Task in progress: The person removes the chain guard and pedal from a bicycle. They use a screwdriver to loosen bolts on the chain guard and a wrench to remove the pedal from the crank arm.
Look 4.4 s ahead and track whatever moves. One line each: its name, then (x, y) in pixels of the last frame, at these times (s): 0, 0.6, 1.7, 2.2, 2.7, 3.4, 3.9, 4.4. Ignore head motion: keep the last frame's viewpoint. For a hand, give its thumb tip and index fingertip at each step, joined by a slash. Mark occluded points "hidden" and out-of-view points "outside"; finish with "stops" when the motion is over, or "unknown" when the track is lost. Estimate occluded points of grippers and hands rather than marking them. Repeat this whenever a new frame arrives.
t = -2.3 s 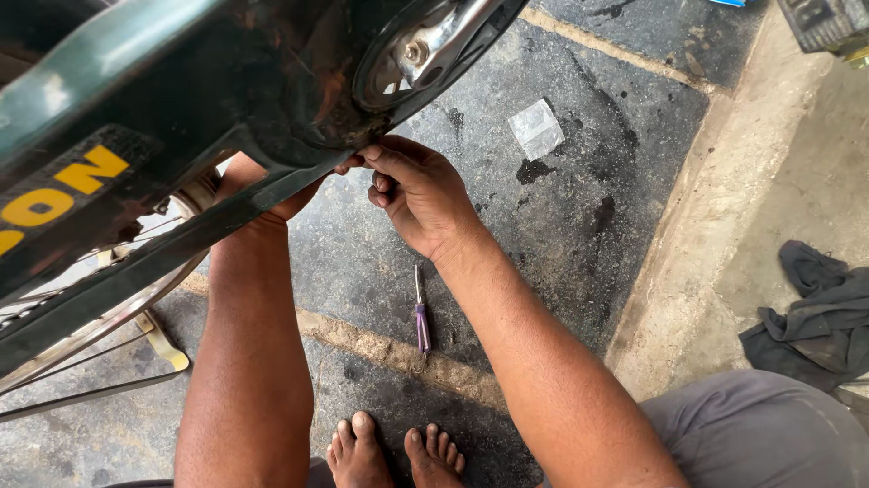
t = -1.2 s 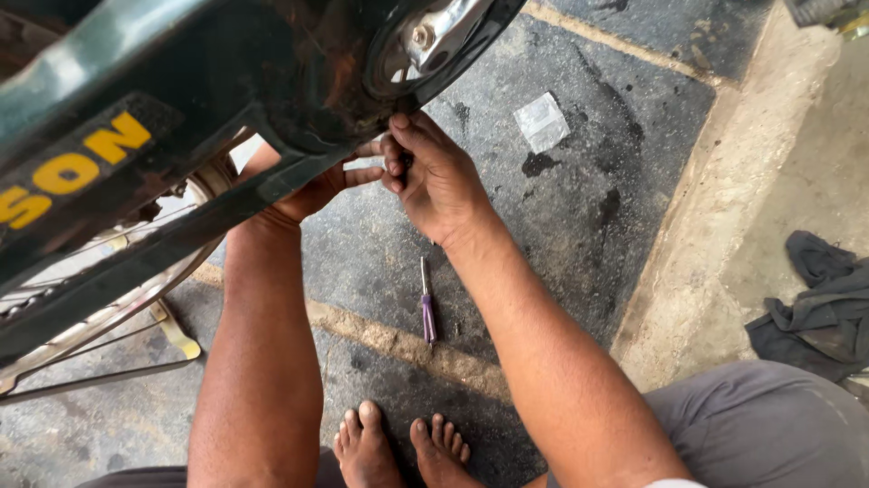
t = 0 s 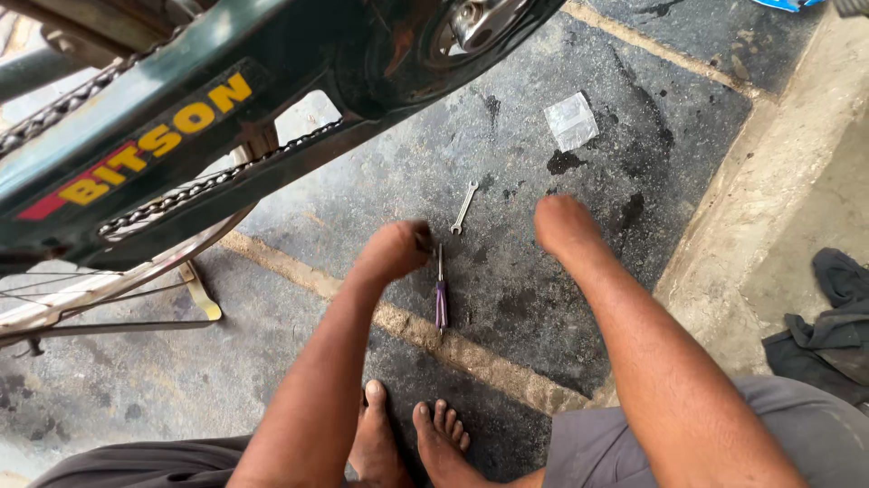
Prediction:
purple-handled screwdriver: (441, 294) (441, 294) hidden hidden hidden (440, 286) (439, 285) (468, 263)
left hand: (428, 245)/(425, 239) (435, 241)/(429, 233) (510, 204)/(508, 212) (517, 200)/(513, 208) (517, 202)/(513, 213) (443, 326)/(442, 322) (430, 321)/(426, 321) (475, 273)/(458, 261)
right hand: (544, 220)/(542, 221) (532, 250)/(533, 249) (518, 214)/(522, 209) (525, 211)/(530, 206) (523, 215)/(538, 219) (461, 311)/(455, 302) (475, 328)/(461, 314) (472, 251)/(485, 252)

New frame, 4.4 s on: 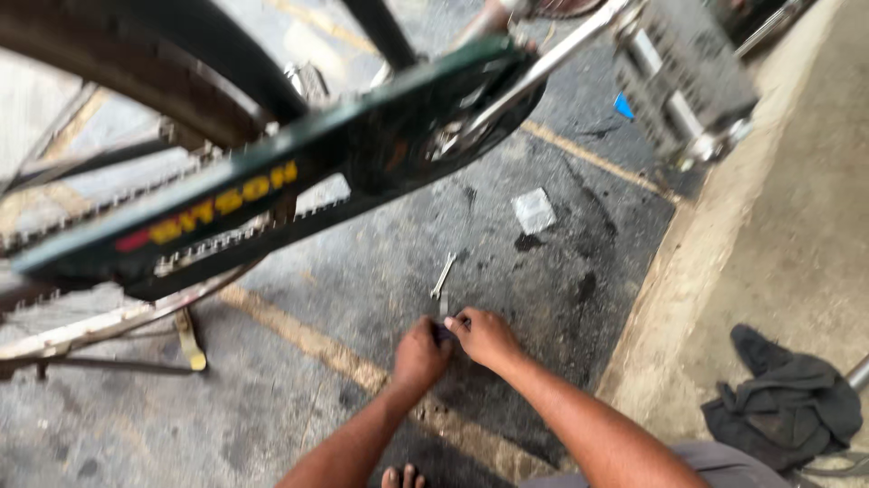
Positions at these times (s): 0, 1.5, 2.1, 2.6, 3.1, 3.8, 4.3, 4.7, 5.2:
purple-handled screwdriver: (443, 325) hidden (502, 335) stops
small silver wrench: (443, 275) (443, 275) (450, 264) (485, 209) (495, 76) (519, 69) (557, 57) (518, 83) (524, 59)
black and metal pedal with crank: (683, 81) (309, 283) (326, 282) stops
left hand: (450, 338)/(435, 327) (515, 49)/(509, 16) (504, 40)/(500, 2) (498, 42)/(496, 10) (488, 46)/(492, 11) (502, 43)/outside stops
right hand: (448, 318)/(460, 319) (302, 352)/(331, 342) (428, 290)/(441, 274) (483, 205)/(491, 201) (502, 71)/(492, 62) (533, 64)/(522, 53) (562, 58)/(570, 47) (532, 85)/(533, 69) (543, 44)/(536, 37)

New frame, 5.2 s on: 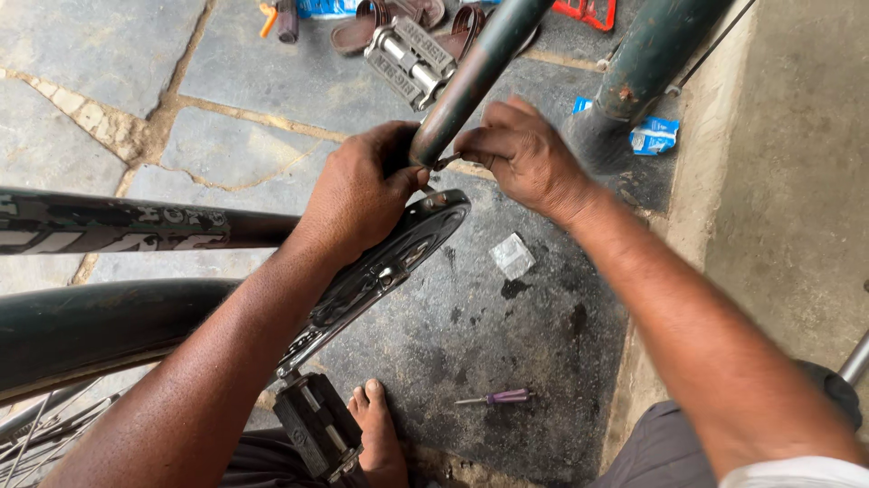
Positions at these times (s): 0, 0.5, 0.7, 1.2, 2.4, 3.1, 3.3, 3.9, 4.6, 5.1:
small silver wrench: (455, 157) (462, 166) (450, 172) (453, 168) (453, 170) (469, 148) (494, 153) (478, 145) (474, 148) (472, 149)
right hand: (465, 153)/(457, 150) (468, 173)/(460, 165) (455, 179)/(446, 173) (464, 169)/(454, 164) (459, 173)/(452, 168) (498, 148)/(491, 136) (473, 157)/(483, 159) (439, 174)/(447, 171) (449, 169)/(456, 165) (444, 176)/(450, 171)

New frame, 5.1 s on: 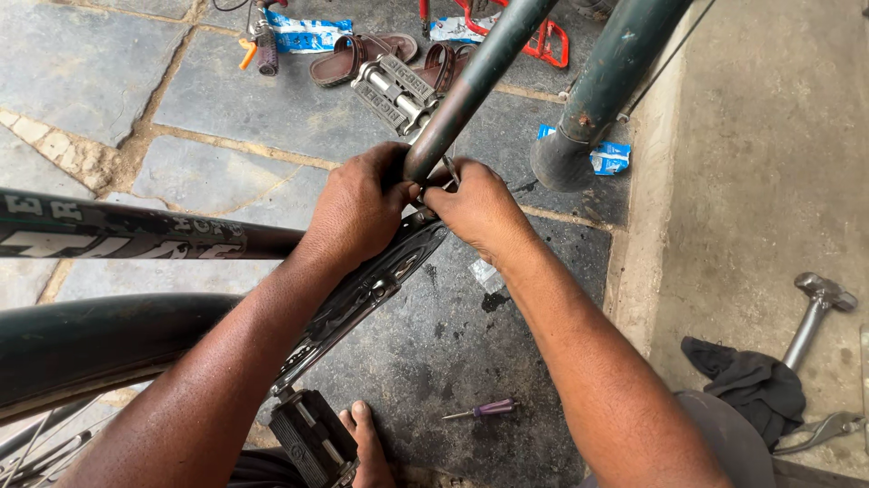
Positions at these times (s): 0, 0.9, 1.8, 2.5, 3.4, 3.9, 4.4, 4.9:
small silver wrench: (451, 171) hidden (467, 166) (470, 168) (468, 178) (456, 181) (470, 178) (470, 179)
left hand: (414, 190)/(408, 152) (414, 189)/(409, 151) (414, 189)/(406, 151) (413, 190)/(404, 151) (401, 138)/(404, 172) (395, 140)/(392, 157) (407, 117)/(401, 148) (391, 111)/(384, 143)
right hand: (427, 195)/(432, 191) (430, 180)/(428, 164) (439, 179)/(441, 188) (427, 188)/(432, 180) (427, 189)/(423, 183) (422, 185)/(424, 186) (427, 184)/(423, 177) (432, 182)/(428, 176)

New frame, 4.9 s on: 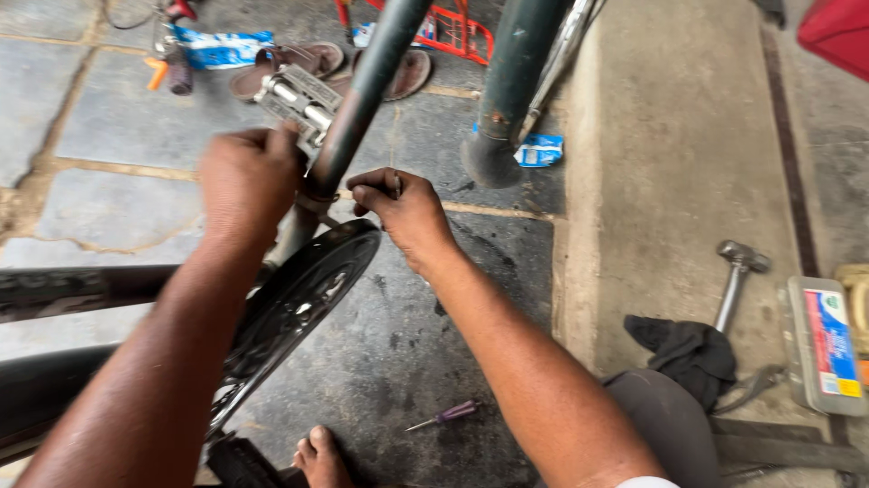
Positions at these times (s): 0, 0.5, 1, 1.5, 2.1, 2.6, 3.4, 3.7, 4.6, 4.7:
small silver wrench: (396, 186) (405, 193) (451, 234) (513, 276) (505, 284) (444, 267) (363, 198) (375, 195) hidden hidden
short metal bolt: hidden hidden hidden (453, 264) (468, 277) (463, 314) (455, 373) stops
left hand: (298, 124)/(299, 158) (312, 142)/(314, 175) (309, 147)/(304, 129) (438, 256)/(436, 258) (458, 276)/(449, 286) (421, 254)/(410, 243) (328, 208)/(310, 198) (329, 211)/(310, 199) (338, 219)/(297, 195) (336, 215)/(300, 198)
right hand: (357, 193)/(352, 187) (361, 201)/(359, 198) (414, 244)/(409, 231) (458, 273)/(458, 259) (477, 261)/(468, 280) (453, 286)/(445, 280) (361, 205)/(345, 204) (352, 205)/(339, 198) (317, 188)/(317, 190) (319, 186)/(319, 188)

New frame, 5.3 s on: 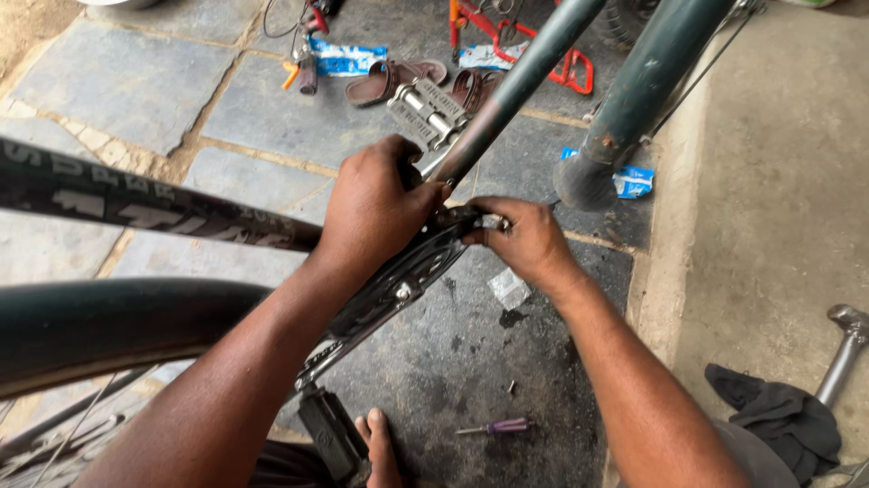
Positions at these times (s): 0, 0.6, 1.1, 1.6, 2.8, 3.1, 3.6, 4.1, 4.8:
dark green Bitson chain guard: (377, 282) (381, 276) (334, 326) (332, 320) (345, 304) (367, 302) (385, 289) (389, 326) (435, 316)
small silver wrench: (496, 222) (474, 341) hidden hidden hidden hidden hidden hidden hidden
black and metal pedal with crank: (333, 434) (333, 434) (338, 431) (344, 433) (385, 382) (452, 337) (483, 312) (480, 313) (498, 307)
left hand: (439, 191)/(413, 167) (361, 325)/(345, 305) (213, 424)/(205, 407) outside (211, 443)/(191, 449) (281, 426)/(260, 417) (342, 374)/(311, 354) (359, 367)/(348, 359) (418, 341)/(418, 311)
right hand: (464, 242)/(468, 206) (440, 329)/(458, 331) (345, 477)/(359, 432) (350, 464)/(366, 427) (398, 398)/(411, 378) (464, 353)/(473, 339) (488, 322)/(506, 318) (486, 323)/(500, 321) (502, 310)/(503, 312)

